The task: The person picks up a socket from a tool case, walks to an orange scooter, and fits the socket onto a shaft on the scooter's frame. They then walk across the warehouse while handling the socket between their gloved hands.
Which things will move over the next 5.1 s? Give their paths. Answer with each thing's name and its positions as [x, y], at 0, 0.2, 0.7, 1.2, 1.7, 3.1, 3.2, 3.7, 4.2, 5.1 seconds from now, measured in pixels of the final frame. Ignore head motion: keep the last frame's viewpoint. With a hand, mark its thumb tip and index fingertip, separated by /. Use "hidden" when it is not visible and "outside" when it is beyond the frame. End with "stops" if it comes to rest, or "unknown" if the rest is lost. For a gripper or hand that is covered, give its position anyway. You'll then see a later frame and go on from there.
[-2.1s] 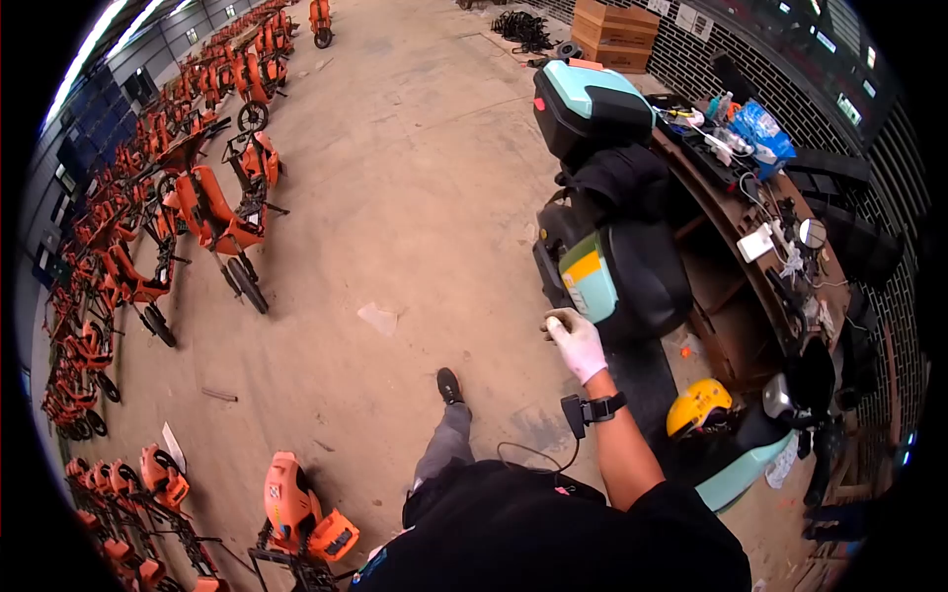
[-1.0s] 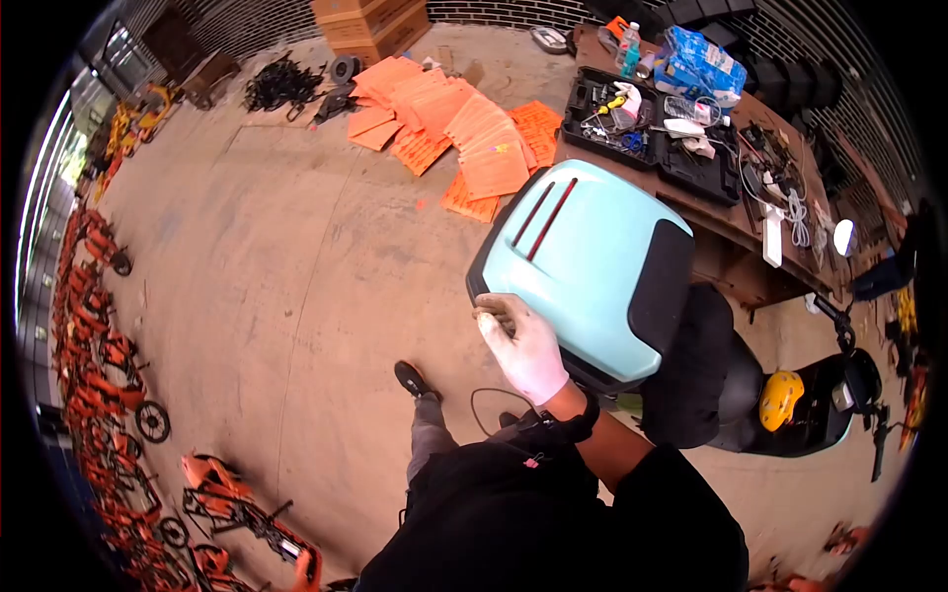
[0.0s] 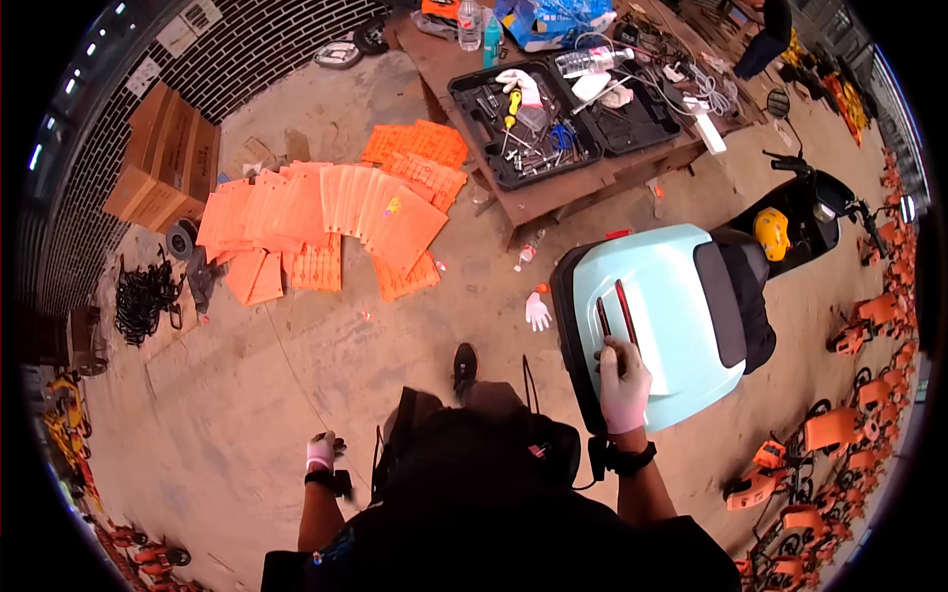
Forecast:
left hand: [330, 428]/[333, 429] [322, 393]/[325, 398] [369, 208]/[371, 213] [469, 80]/[466, 77] [508, 93]/[518, 91] [494, 134]/[505, 124] [503, 144]/[517, 136] [512, 154]/[528, 149] [503, 129]/[517, 120] [507, 135]/[513, 134]
right hand: [609, 349]/[609, 339] [605, 335]/[607, 327] [620, 296]/[613, 298] [630, 290]/[617, 296] [629, 292]/[620, 299] stops

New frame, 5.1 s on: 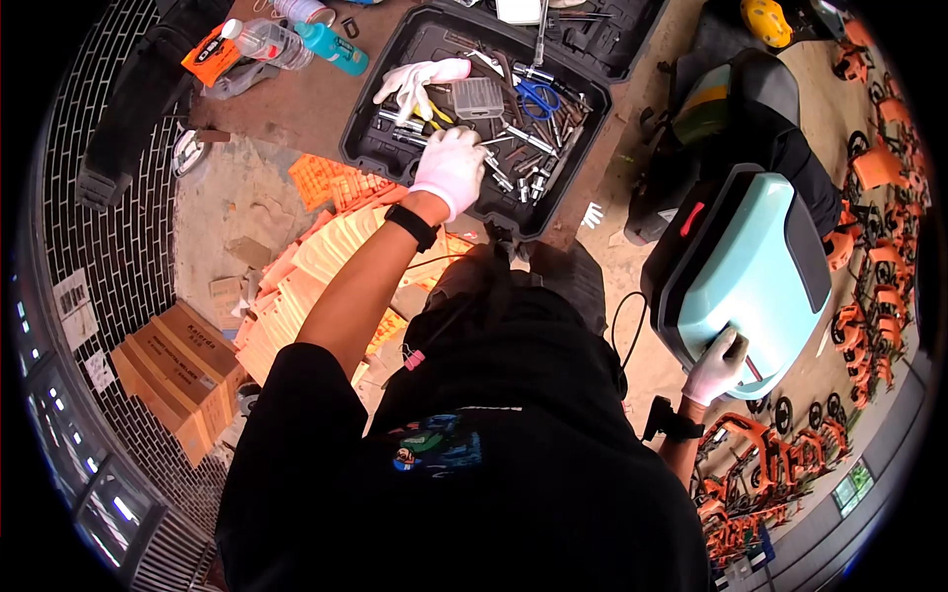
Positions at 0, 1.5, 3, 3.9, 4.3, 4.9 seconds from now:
chrome socket: hidden hidden hidden [571, 157] [590, 168] [610, 227]
left hand: [478, 164]/[482, 151] [530, 162]/[543, 145] [548, 172]/[553, 159] [556, 150]/[589, 140] [586, 175]/[595, 151] [611, 235]/[617, 211]
right hand: [734, 326]/[729, 328] [734, 328]/[729, 329] [734, 328]/[729, 329] [733, 326]/[728, 329] [733, 327]/[728, 329] [667, 271]/[657, 247]

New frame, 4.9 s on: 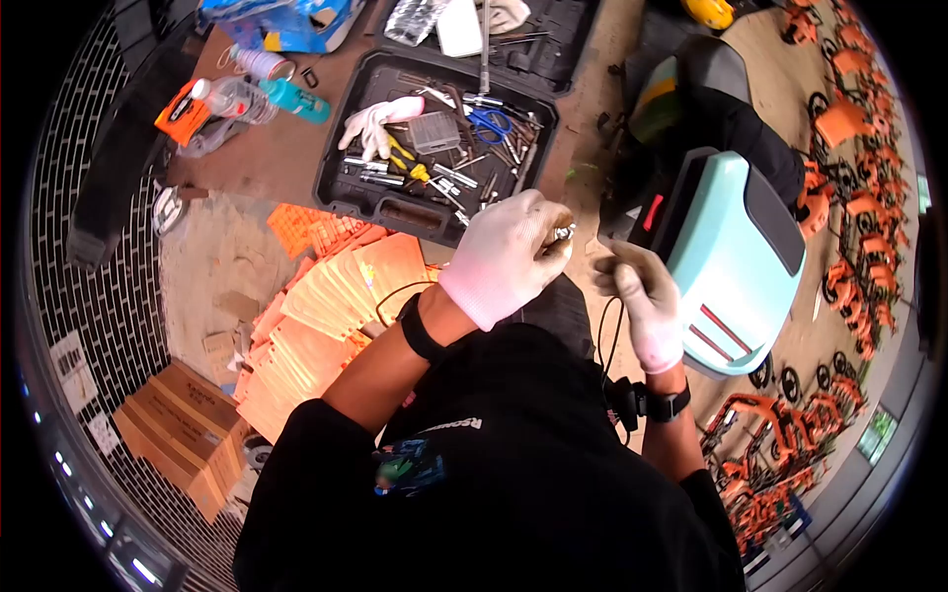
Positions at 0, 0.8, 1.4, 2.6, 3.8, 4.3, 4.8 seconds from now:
chrome socket: [563, 232] [665, 426] [660, 435] [541, 212] [486, 188] hidden hidden
left hand: [565, 239]/[567, 217] [655, 430]/[671, 414] [654, 435]/[662, 412] [407, 190]/[401, 180] stops
right hand: [626, 263]/[615, 243] [669, 432]/[659, 404] [652, 444]/[669, 427] [539, 217]/[542, 205] [489, 182]/[491, 177] [502, 206]/[496, 197] [494, 210]/[493, 201]

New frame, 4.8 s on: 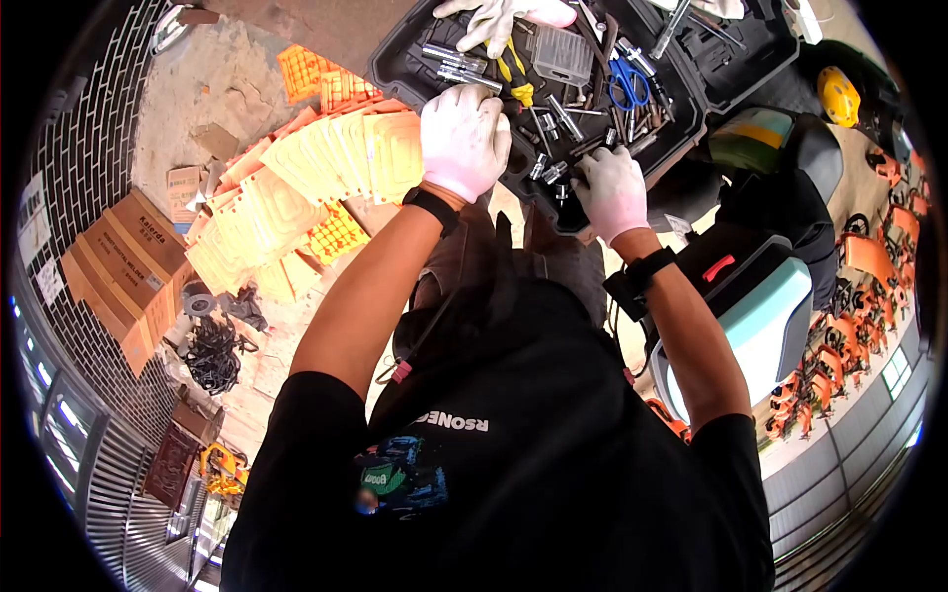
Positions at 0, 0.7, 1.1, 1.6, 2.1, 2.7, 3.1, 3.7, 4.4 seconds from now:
short chrome socket: [588, 184] [604, 187] [609, 175] [533, 139] [557, 170] [593, 158] [609, 171] [592, 176] [560, 192]
left hand: [502, 115]/[500, 101] [606, 208]/[623, 168] [615, 177]/[621, 159] [535, 145]/[538, 129] [559, 170]/[558, 160] [596, 169]/[599, 147] [614, 179]/[621, 157] [606, 182]/[613, 163] [579, 180]/[565, 177]
right hand: [583, 177]/[587, 167] [606, 197]/[616, 176] [633, 205]/[645, 181] [639, 199]/[642, 187] [617, 139]/[624, 135] [644, 161]/[650, 148] [620, 187]/[629, 171] [604, 197]/[604, 188] [576, 210]/[580, 196]

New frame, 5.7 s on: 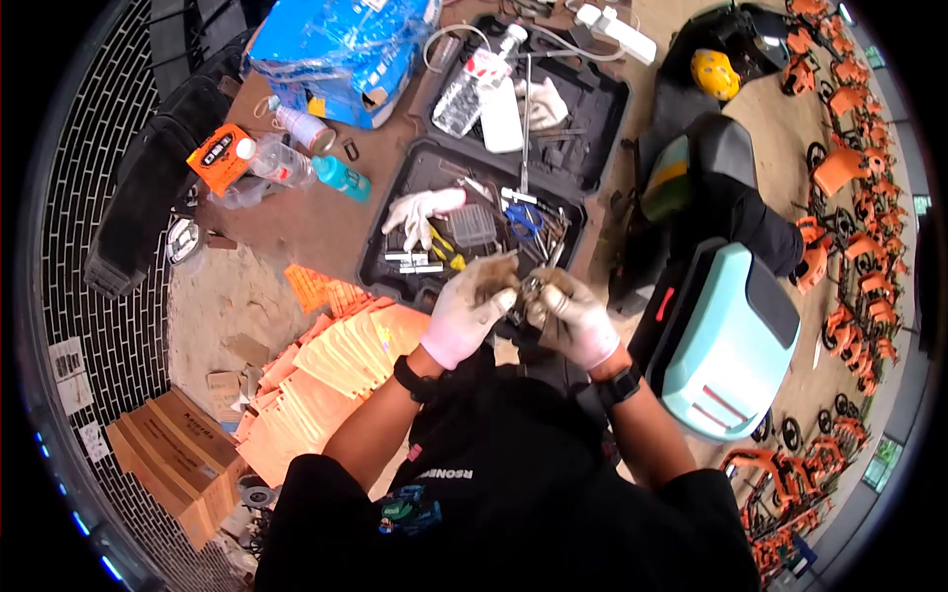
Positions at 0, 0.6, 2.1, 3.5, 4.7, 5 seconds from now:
short chrome socket: [530, 286] [629, 393] [692, 570] hidden hidden hidden
left hand: [518, 293]/[514, 263] [619, 406]/[641, 375] [696, 568]/[694, 564] [723, 541]/[720, 539] [716, 519]/[711, 516] [688, 511]/[684, 508]
right hand: [550, 286]/[529, 272] [651, 398]/[617, 370] [696, 574]/[693, 566] [718, 557]/[717, 555] [697, 546]/[695, 546] [721, 517]/[720, 515]

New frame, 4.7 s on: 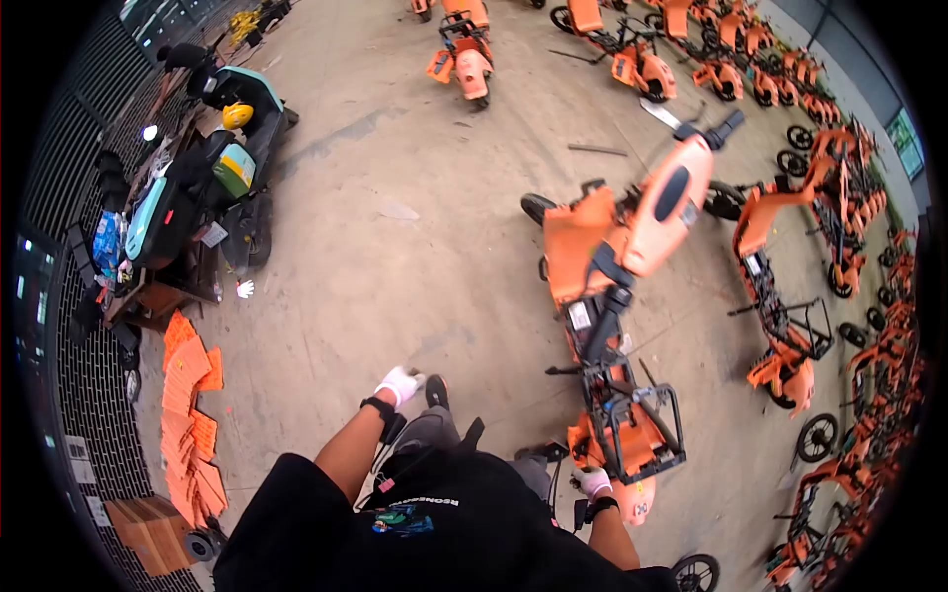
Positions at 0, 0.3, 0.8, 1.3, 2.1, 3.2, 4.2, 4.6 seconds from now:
short chrome socket: hidden hidden hidden [513, 82] outside [487, 22] [487, 40] [482, 42]
left hand: [422, 375]/[422, 377] [324, 375]/[326, 376] [335, 288]/[336, 294] [388, 156]/[388, 163] outside [496, 42]/[498, 46] [490, 49]/[489, 51] [491, 45]/[485, 52]
right hand: [572, 467]/[571, 469] [511, 376]/[516, 375] [471, 218]/[474, 226] [512, 79]/[512, 82] outside [486, 19]/[485, 23] [485, 39]/[484, 41] [483, 41]/[481, 43]

